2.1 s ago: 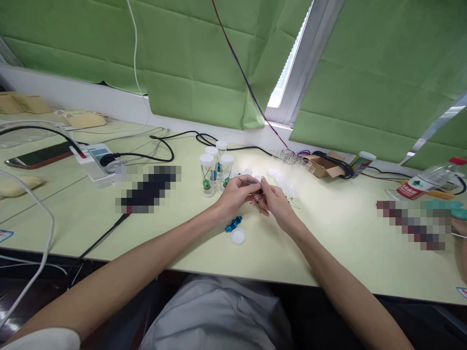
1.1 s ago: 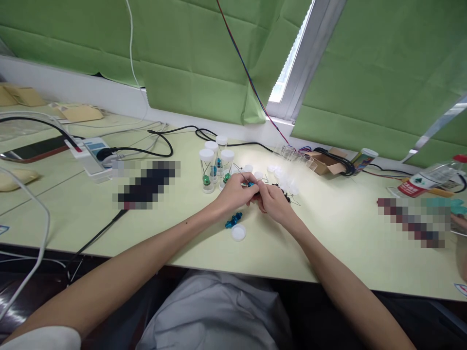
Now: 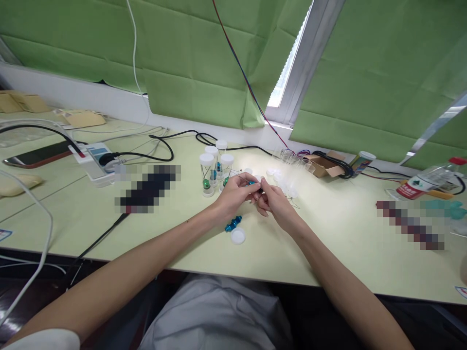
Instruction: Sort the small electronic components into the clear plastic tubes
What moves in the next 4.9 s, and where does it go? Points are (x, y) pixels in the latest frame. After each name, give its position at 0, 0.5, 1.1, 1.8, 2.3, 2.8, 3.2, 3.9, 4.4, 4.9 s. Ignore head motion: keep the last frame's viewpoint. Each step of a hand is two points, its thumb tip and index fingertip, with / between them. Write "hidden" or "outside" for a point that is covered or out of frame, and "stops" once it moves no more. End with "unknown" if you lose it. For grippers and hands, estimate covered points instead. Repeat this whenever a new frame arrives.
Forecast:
left hand: (264, 185)/(259, 186) (265, 185)/(259, 185) (264, 186)/(258, 186) (263, 188)/(259, 188) (264, 188)/(258, 189) (263, 189)/(257, 188) (261, 191)/(257, 190) (258, 194)/(256, 192) (262, 189)/(258, 190) (264, 183)/(257, 186)
right hand: (263, 173)/(258, 199) (263, 173)/(259, 199) (263, 174)/(259, 199) (261, 176)/(256, 201) (259, 177)/(255, 203) (258, 178)/(253, 204) (256, 181)/(253, 205) (253, 184)/(249, 210) (259, 178)/(256, 203) (263, 175)/(261, 198)

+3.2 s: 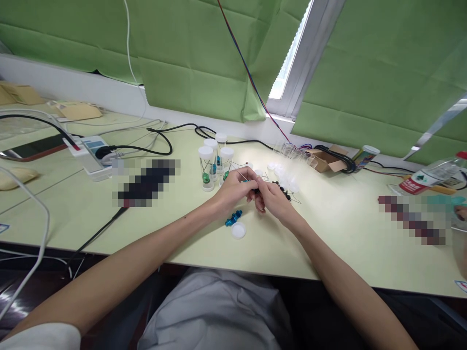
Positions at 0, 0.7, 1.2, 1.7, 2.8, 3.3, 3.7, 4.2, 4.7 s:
left hand: (261, 185)/(258, 185) (259, 188)/(256, 187) (262, 183)/(258, 184) (265, 178)/(257, 180) (262, 170)/(256, 179) stops
right hand: (256, 175)/(253, 200) (253, 179)/(249, 204) (259, 172)/(256, 197) (264, 168)/(261, 193) (263, 168)/(261, 189) (265, 167)/(263, 194) (262, 169)/(262, 189) (259, 170)/(261, 188) (257, 171)/(261, 186)

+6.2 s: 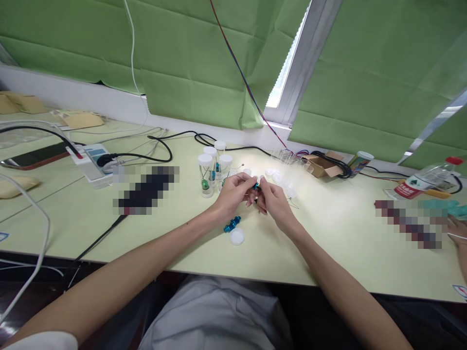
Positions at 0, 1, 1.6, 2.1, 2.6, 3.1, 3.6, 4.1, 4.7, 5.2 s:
right hand: (261, 176)/(259, 196) (258, 177)/(259, 194) (255, 179)/(259, 194) (256, 178)/(258, 195) (259, 178)/(258, 200) (256, 179)/(255, 199) (256, 180)/(254, 201) (255, 181)/(254, 206) stops

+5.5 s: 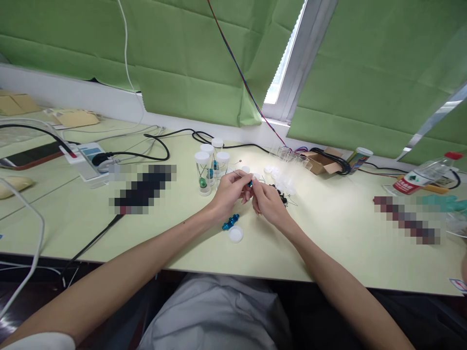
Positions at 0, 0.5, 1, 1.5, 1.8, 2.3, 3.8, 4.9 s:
right hand: (253, 177)/(252, 203) (256, 175)/(251, 203) (255, 176)/(253, 205) (255, 176)/(254, 205) (254, 176)/(254, 206) (252, 177)/(254, 209) (259, 175)/(256, 212) (257, 176)/(254, 197)

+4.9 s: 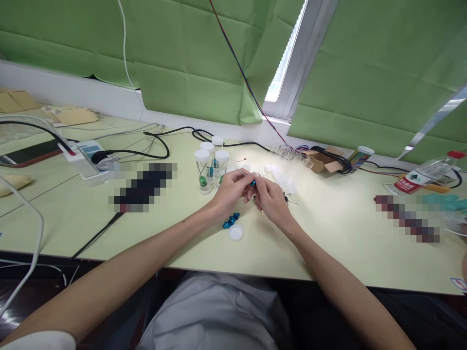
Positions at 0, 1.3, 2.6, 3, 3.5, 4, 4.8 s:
right hand: (257, 174)/(255, 196) (254, 176)/(253, 204) (253, 177)/(252, 205) (253, 178)/(255, 206) (253, 177)/(254, 205) (253, 177)/(254, 204) (253, 178)/(249, 205)

